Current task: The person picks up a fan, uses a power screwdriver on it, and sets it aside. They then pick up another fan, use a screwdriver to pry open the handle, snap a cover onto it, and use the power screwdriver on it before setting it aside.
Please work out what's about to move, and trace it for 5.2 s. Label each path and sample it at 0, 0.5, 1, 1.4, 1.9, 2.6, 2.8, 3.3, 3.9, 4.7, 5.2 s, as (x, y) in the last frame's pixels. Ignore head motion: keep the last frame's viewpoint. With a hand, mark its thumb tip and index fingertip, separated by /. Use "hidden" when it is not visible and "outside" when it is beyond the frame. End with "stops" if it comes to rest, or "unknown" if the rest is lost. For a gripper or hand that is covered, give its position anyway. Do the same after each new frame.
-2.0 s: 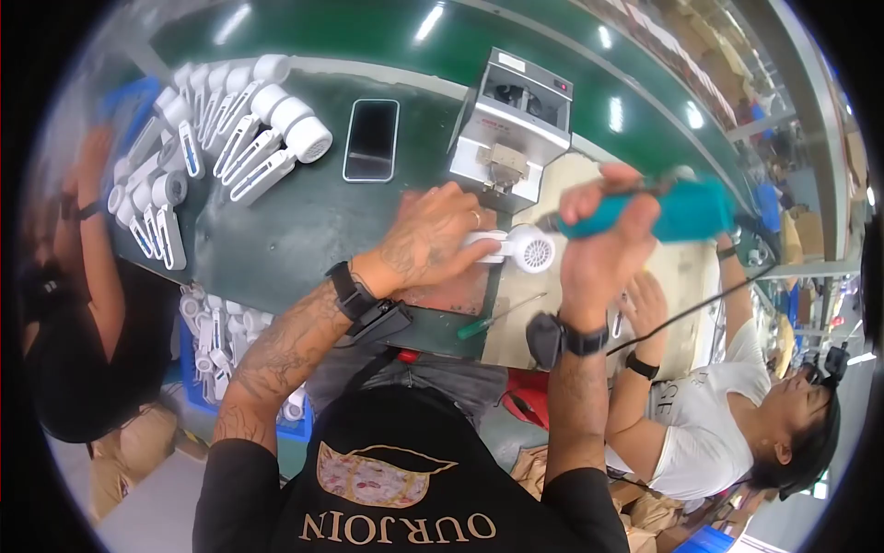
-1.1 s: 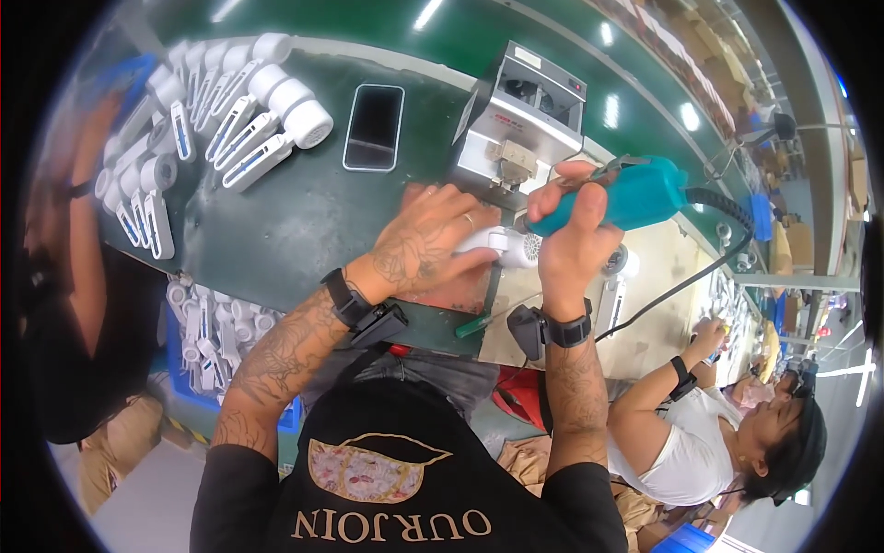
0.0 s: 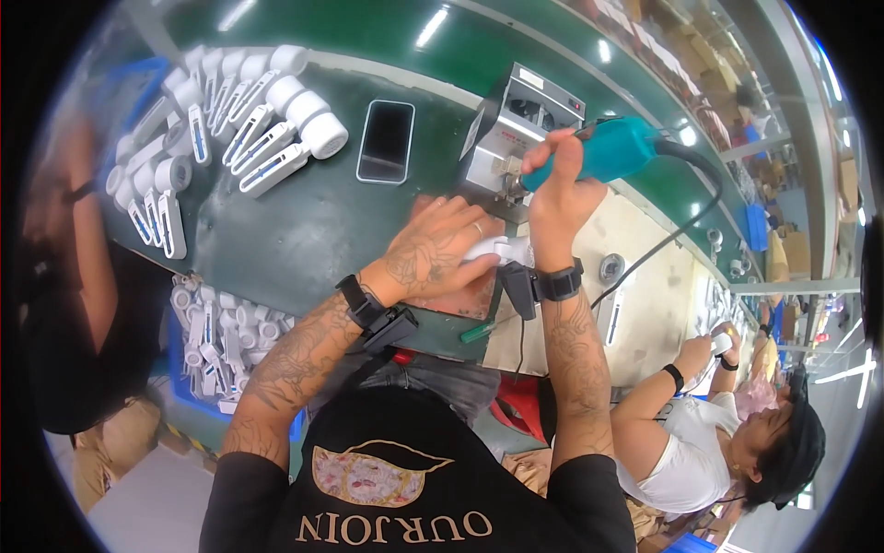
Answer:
teal power screwdriver: (597, 153) (615, 232) (598, 232) (598, 251) (620, 354) (606, 369) (622, 401) (630, 385) (624, 275) (613, 264) (611, 269)
white handheld fan: (503, 249) (507, 248) (499, 248) (499, 256) (384, 187) hidden hidden hidden hidden hidden hidden
white handheld fan: (613, 290) (613, 290) (613, 290) (613, 290) (613, 290) (613, 290) (613, 290) (608, 282) (504, 279) stops
left hand: (489, 260)/(493, 230) (489, 254)/(497, 228) (487, 256)/(494, 228) (485, 268)/(497, 238) (358, 220)/(347, 203) (471, 175)/(473, 162) (621, 307)/(599, 281) (594, 289)/(592, 272) (492, 282)/(499, 256) (493, 284)/(496, 245) (493, 285)/(492, 254)
right hand: (575, 136)/(554, 140) (597, 217)/(563, 202) (576, 220)/(547, 222) (582, 246)/(556, 234) (617, 363)/(584, 318) (589, 385)/(566, 336) (604, 415)/(583, 364) (613, 397)/(595, 353) (622, 286)/(579, 230) (600, 264)/(563, 219) (590, 270)/(557, 221)

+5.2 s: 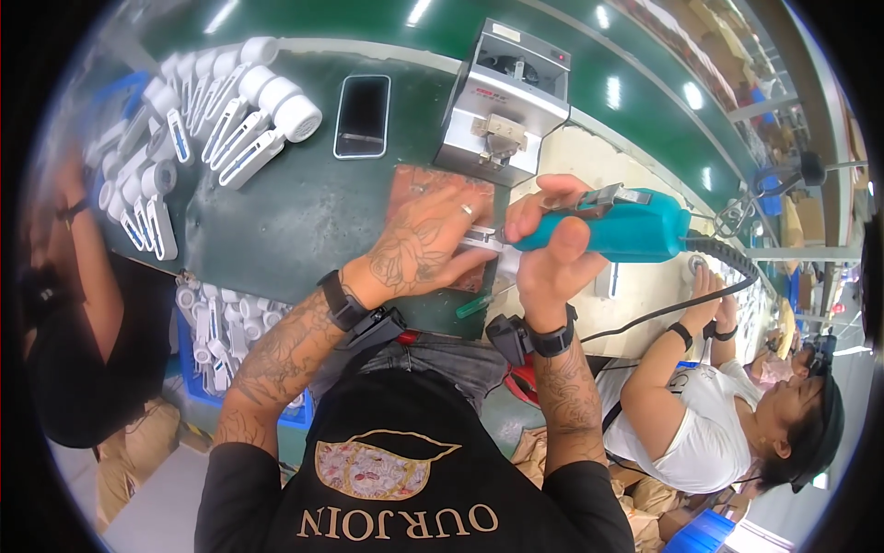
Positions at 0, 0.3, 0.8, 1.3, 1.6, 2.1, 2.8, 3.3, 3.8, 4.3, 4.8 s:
teal power screwdriver: (605, 229) (622, 219) (585, 102) (602, 168) (590, 174) (593, 146) (608, 198) (590, 210) (625, 245) (612, 326) (622, 367)
white handheld fan: (493, 247) (495, 241) (486, 229) (495, 231) (493, 233) (493, 227) (492, 225) (487, 229) (512, 257) (117, 126) hidden
left hand: (483, 257)/(480, 223) (484, 246)/(484, 217) (484, 249)/(487, 205) (485, 246)/(488, 205) (483, 246)/(489, 204) (482, 245)/(484, 200) (479, 233)/(485, 198) (478, 239)/(485, 202) (470, 259)/(472, 241) (128, 137)/(117, 128) (605, 261)/(586, 230)
right hand: (576, 231)/(541, 180) (609, 215)/(558, 157) (552, 83)/(530, 87) (575, 153)/(548, 144) (556, 156)/(534, 159) (556, 126)/(536, 131) (586, 180)/(551, 169) (560, 201)/(536, 198) (622, 239)/(590, 211) (619, 345)/(576, 295) (596, 390)/(573, 330)

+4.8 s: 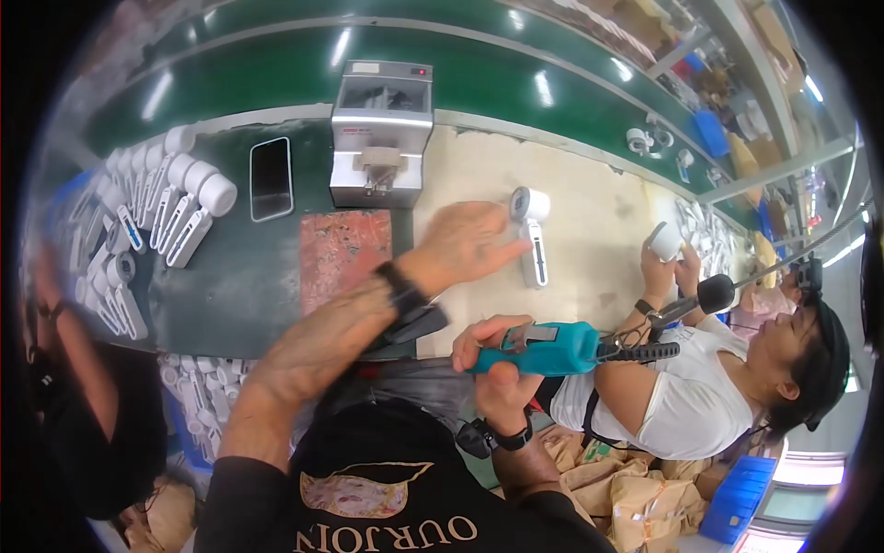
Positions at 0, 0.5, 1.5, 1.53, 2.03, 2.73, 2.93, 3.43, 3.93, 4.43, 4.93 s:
teal power screwdriver: (536, 350) (546, 348) (424, 108) (423, 110) (447, 158) (450, 132) (431, 103) (461, 180) (474, 195) (530, 214) (530, 214)
thin green-handled screwdriver: (399, 317) (399, 317) (399, 317) (399, 317) (399, 317) (399, 317) (399, 317) (399, 317) (399, 317) (399, 317) (437, 323)
white handheld fan: (532, 232) (512, 215) (354, 247) (354, 247) (358, 248) (358, 246) (354, 246) (355, 246) (360, 245) (329, 221) (312, 228)
left hand: (517, 249)/(492, 226) (500, 233)/(487, 215) (376, 262)/(374, 221) (376, 262)/(373, 221) (376, 262)/(375, 222) (375, 260)/(374, 222) (370, 261)/(370, 224) (369, 258)/(372, 221) (370, 260)/(377, 223) (339, 259)/(336, 227) (319, 261)/(309, 230)
right hand: (502, 380)/(480, 326) (520, 372)/(499, 322) (377, 111)/(375, 124) (375, 112)/(373, 126) (397, 157)/(390, 162) (398, 127)/(392, 139) (379, 97)/(376, 112) (406, 177)/(401, 176) (421, 200)/(413, 187) (448, 309)/(475, 281) (444, 334)/(447, 306)

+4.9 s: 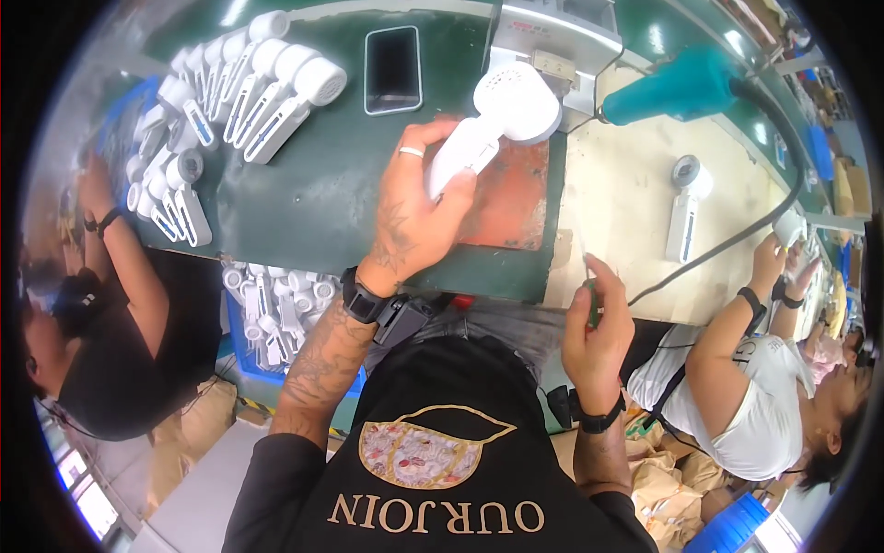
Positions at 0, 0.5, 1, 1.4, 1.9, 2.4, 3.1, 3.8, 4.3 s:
teal power screwdriver: (673, 90) (673, 90) (673, 90) (673, 90) (673, 90) (673, 90) (673, 90) (704, 213) (663, 152)
thin green-handled screwdriver: (588, 276) (529, 230) (530, 228) (519, 216) (522, 217) (521, 222) (536, 244) stops
white handheld fan: (490, 127) (495, 130) (495, 131) (498, 131) (492, 126) (487, 122) (483, 136) (555, 179) (550, 181)
right hand: (585, 287)/(597, 258) (546, 270)/(540, 239) (547, 269)/(540, 237) (547, 274)/(530, 232) (541, 284)/(539, 235) (548, 279)/(541, 239) (622, 171)/(655, 141) (724, 196)/(647, 148) (655, 126)/(603, 125)

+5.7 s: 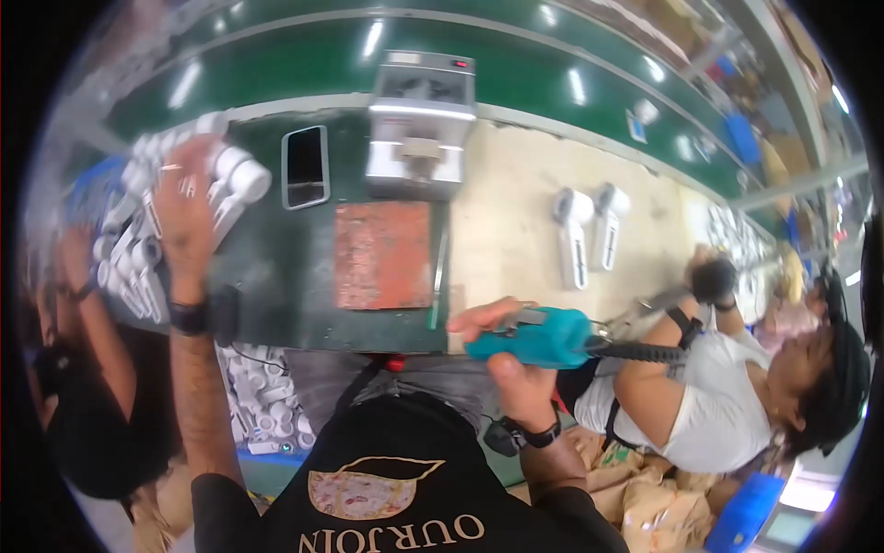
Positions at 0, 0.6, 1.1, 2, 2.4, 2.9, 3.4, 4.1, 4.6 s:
teal power screwdriver: (532, 337) (591, 371) (561, 256) (516, 218) (515, 220) (517, 127) (478, 117) (488, 160) (484, 106)
white handheld fan: (573, 232) (584, 239) (446, 263) (438, 267) (439, 265) (439, 237) (427, 242) stops
left hand: (209, 170)/(214, 160) (574, 251)/(557, 232) (441, 275)/(444, 248) (444, 282)/(436, 248) (444, 276)/(440, 246) (435, 254)/(437, 223) (437, 260)/(435, 219) (435, 259)/(433, 217) (426, 251)/(434, 225)
right hand: (501, 361)/(490, 317) (553, 388)/(543, 336) (561, 264)/(512, 223) (484, 222)/(471, 189) (491, 222)/(472, 190) (501, 110)/(477, 129) (456, 110)/(445, 128) (460, 155)/(453, 178) (462, 95)/(453, 111)

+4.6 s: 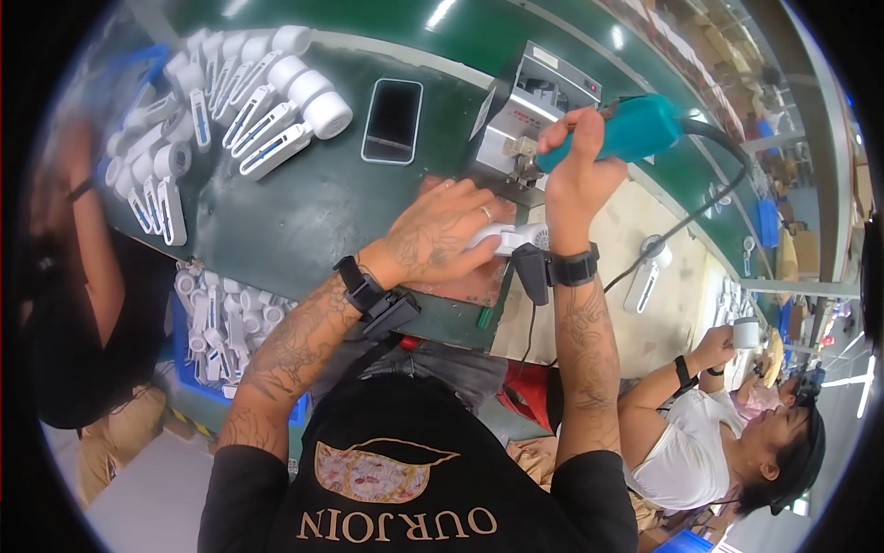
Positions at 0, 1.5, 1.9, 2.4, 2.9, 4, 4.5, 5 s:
teal power screwdriver: (615, 135) (611, 219) (627, 271) (626, 359) (614, 389) (646, 164) (619, 174) (610, 201)
white handheld fan: (508, 238) (505, 239) (514, 264) (135, 108) hidden hidden hidden hidden
white handheld fan: (648, 270) (648, 270) (648, 270) (648, 270) (648, 270) (515, 253) (508, 242) (507, 247)
left hand: (491, 243)/(504, 219) (494, 244)/(506, 218) (486, 285)/(492, 258) (156, 101)/(144, 106) (637, 282)/(633, 256) (494, 260)/(506, 228) (494, 257)/(505, 211) (494, 259)/(507, 214)
right hand: (596, 115)/(571, 121) (582, 208)/(556, 214) (616, 264)/(586, 243) (620, 373)/(588, 327) (588, 406)/(571, 354) (631, 141)/(593, 129) (595, 149)/(567, 152) (585, 181)/(561, 180)

